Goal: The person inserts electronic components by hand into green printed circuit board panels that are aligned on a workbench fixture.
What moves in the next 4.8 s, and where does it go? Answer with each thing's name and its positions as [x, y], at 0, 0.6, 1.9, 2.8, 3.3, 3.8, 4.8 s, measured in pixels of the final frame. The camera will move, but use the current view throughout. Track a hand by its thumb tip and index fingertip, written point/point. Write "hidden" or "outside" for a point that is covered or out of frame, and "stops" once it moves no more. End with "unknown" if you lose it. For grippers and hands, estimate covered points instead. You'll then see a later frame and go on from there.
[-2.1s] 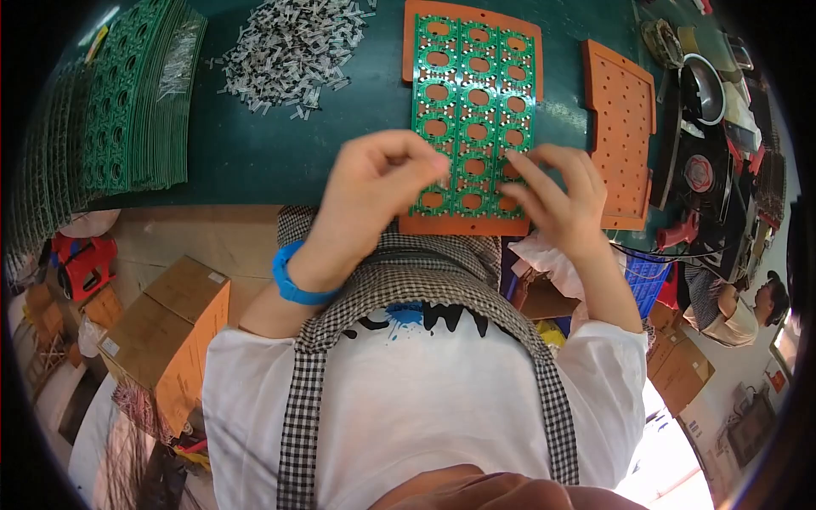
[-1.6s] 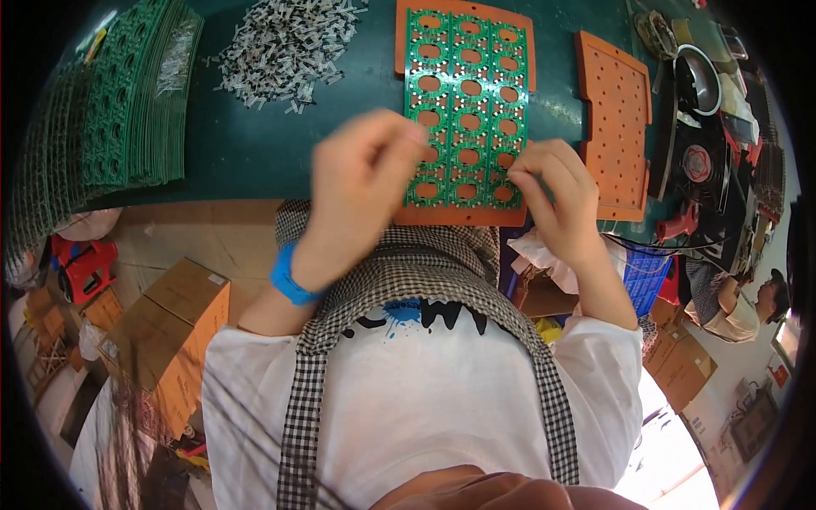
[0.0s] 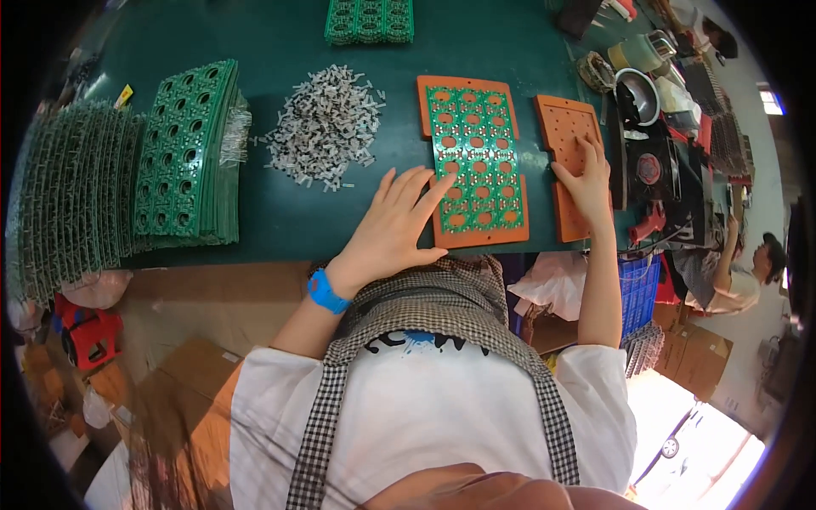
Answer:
green circuit board panel: [477, 157] [477, 157] [372, 1] outside stops
green circuit board panel: [179, 147] [179, 147] [179, 147] [179, 147] [179, 159] [468, 157] [457, 162]
orange rimmed cover plate: [574, 163] [503, 160] [573, 167] stops
orange perforated fixture base: [474, 159] [474, 159] [474, 159] [474, 159] [456, 163] stops
left hand: [443, 253]/[447, 174] [413, 186]/[407, 147] [337, 2]/[334, 6] [260, 108]/[195, 71] [199, 216]/[178, 191] [473, 239]/[476, 201] [386, 155]/[387, 143]
right hand: [555, 164]/[580, 135] [470, 156]/[499, 122] [407, 1]/[413, 1] [469, 104]/[471, 73] [463, 226]/[482, 180] [510, 160]/[517, 125] [445, 175]/[444, 120]

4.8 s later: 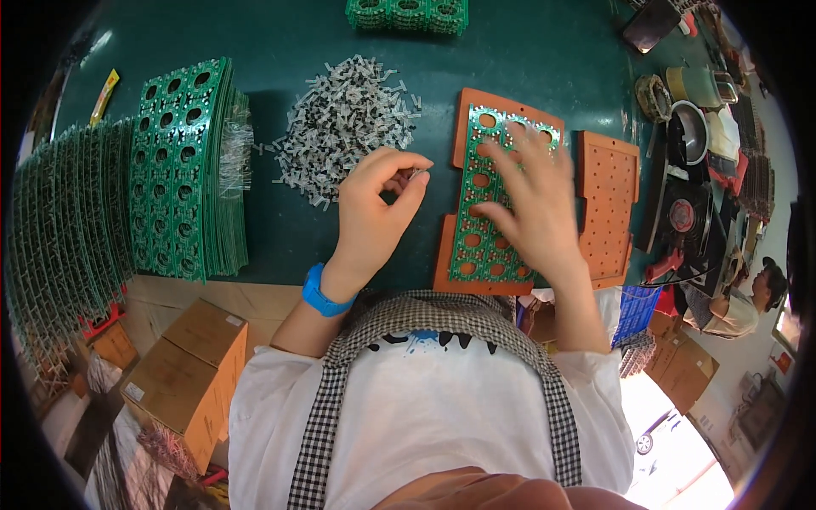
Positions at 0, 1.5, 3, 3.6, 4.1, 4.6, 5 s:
left hand: [422, 178]/[425, 163] [430, 166]/[452, 158] [442, 213]/[444, 198] [435, 189]/[440, 164] [443, 193]/[449, 177] [448, 195]/[452, 180] [455, 197]/[452, 172]
right hand: [483, 203]/[494, 143] [463, 174]/[464, 158] [520, 116]/[521, 112] [504, 108]/[507, 104] [507, 109]/[509, 105] [503, 111]/[508, 103] [490, 146]/[493, 131]

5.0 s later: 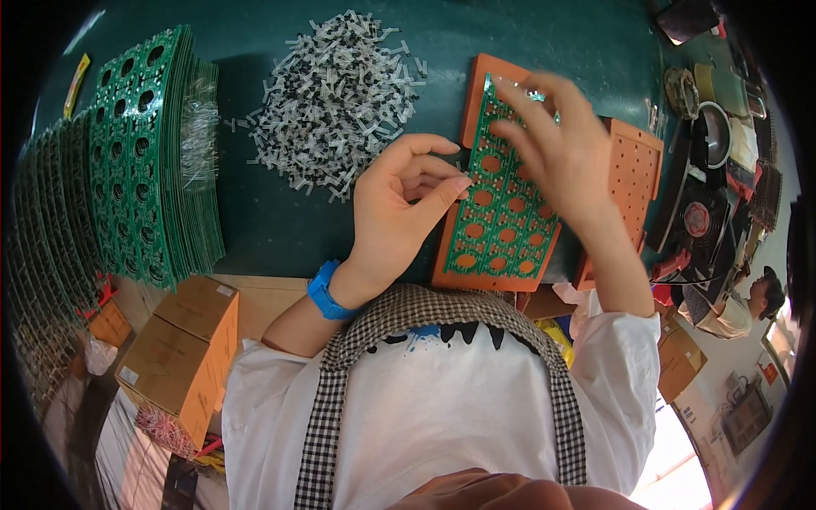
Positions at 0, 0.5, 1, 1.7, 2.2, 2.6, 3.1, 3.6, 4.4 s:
left hand: [458, 181]/[455, 151] [451, 177]/[457, 155] [452, 174]/[461, 144] [459, 184]/[463, 139] [444, 173]/[455, 155] [441, 178]/[441, 169] [473, 200]/[463, 190] [426, 177]/[428, 164] [445, 203]/[443, 172]
right hand: [501, 123]/[506, 105] [520, 120]/[520, 112] [516, 115]/[518, 109] [505, 149]/[507, 126] [509, 151]/[513, 142] [504, 149]/[511, 142] [485, 205]/[484, 184] [496, 185]/[501, 178] [491, 200]/[495, 185]

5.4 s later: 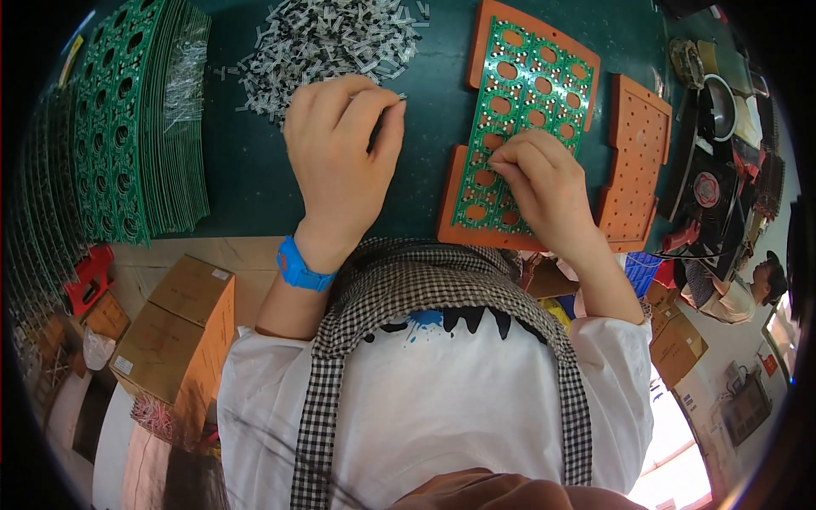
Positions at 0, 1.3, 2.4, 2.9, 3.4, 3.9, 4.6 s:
left hand: [396, 103]/[391, 101] [382, 113]/[379, 105] [405, 124]/[416, 102] [426, 148]/[435, 132] [460, 175]/[464, 163] [469, 184]/[471, 173] [497, 210]/[513, 171]
right hand: [499, 166]/[503, 159] [494, 200]/[498, 194] [531, 205]/[534, 197] [520, 200]/[527, 194] [521, 201]/[528, 192] [521, 201]/[527, 197] [504, 220]/[506, 194]

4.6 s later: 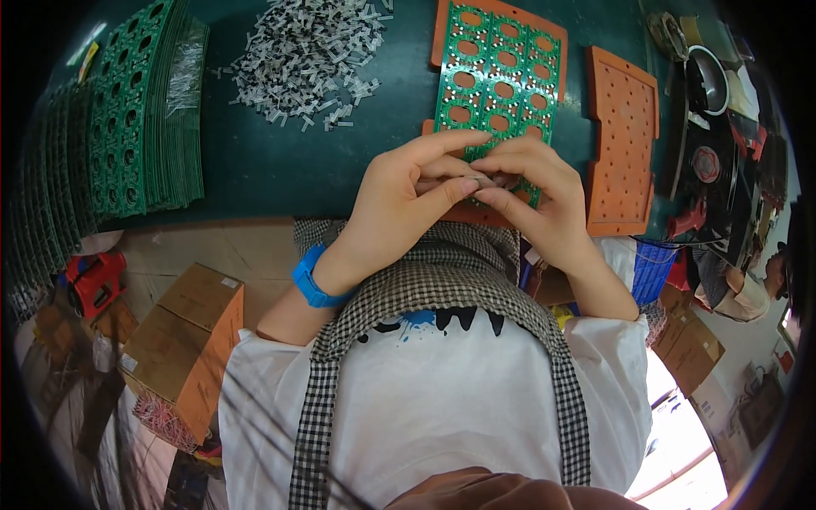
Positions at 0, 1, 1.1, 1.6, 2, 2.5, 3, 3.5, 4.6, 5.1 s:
left hand: [471, 182]/[485, 143] [431, 144]/[446, 120] [406, 125]/[420, 101] [415, 138]/[431, 122] [414, 135]/[426, 131] [411, 135]/[419, 125] [426, 145]/[436, 133] [471, 172]/[483, 170] [429, 133]/[432, 110] [430, 132]/[430, 99]
right hand: [482, 195]/[479, 165] [520, 165]/[517, 149] [530, 161]/[527, 141] [526, 147]/[523, 132] [519, 147]/[514, 131] [509, 146]/[513, 133] [502, 161]/[507, 148] [494, 194]/[486, 175] [516, 112]/[519, 105] [514, 122]/[517, 109]

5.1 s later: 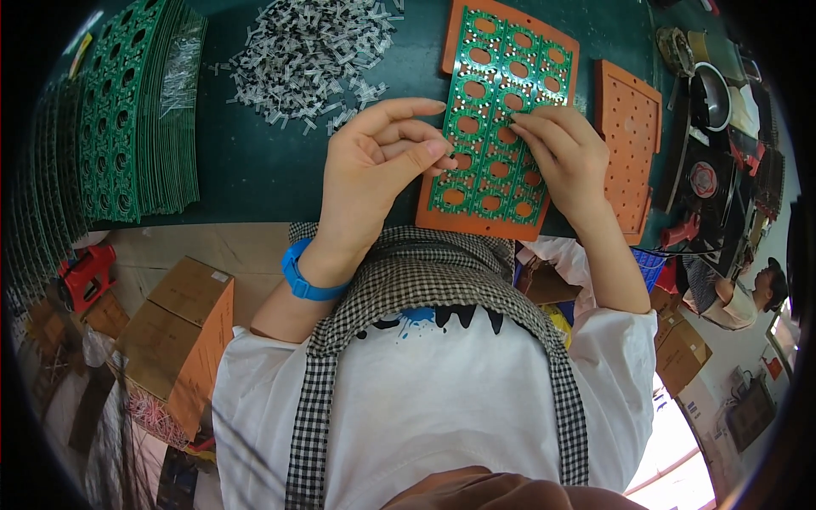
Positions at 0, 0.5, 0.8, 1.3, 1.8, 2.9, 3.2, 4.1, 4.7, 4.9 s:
left hand: [438, 141]/[438, 106] [475, 159]/[480, 133] [382, 112]/[373, 96] [395, 100]/[394, 82] [468, 134]/[471, 91] [448, 111]/[457, 91] [464, 121]/[462, 84] [427, 93]/[429, 71] [469, 123]/[457, 82] [480, 136]/[476, 98]
right hand: [518, 132]/[523, 119] [495, 193]/[491, 171] [527, 92]/[534, 87] [526, 97]/[531, 89] [486, 147]/[483, 118] [530, 72]/[534, 62] [509, 108]/[513, 72] [535, 35]/[536, 30] [485, 141]/[483, 114] [501, 135]/[501, 118]

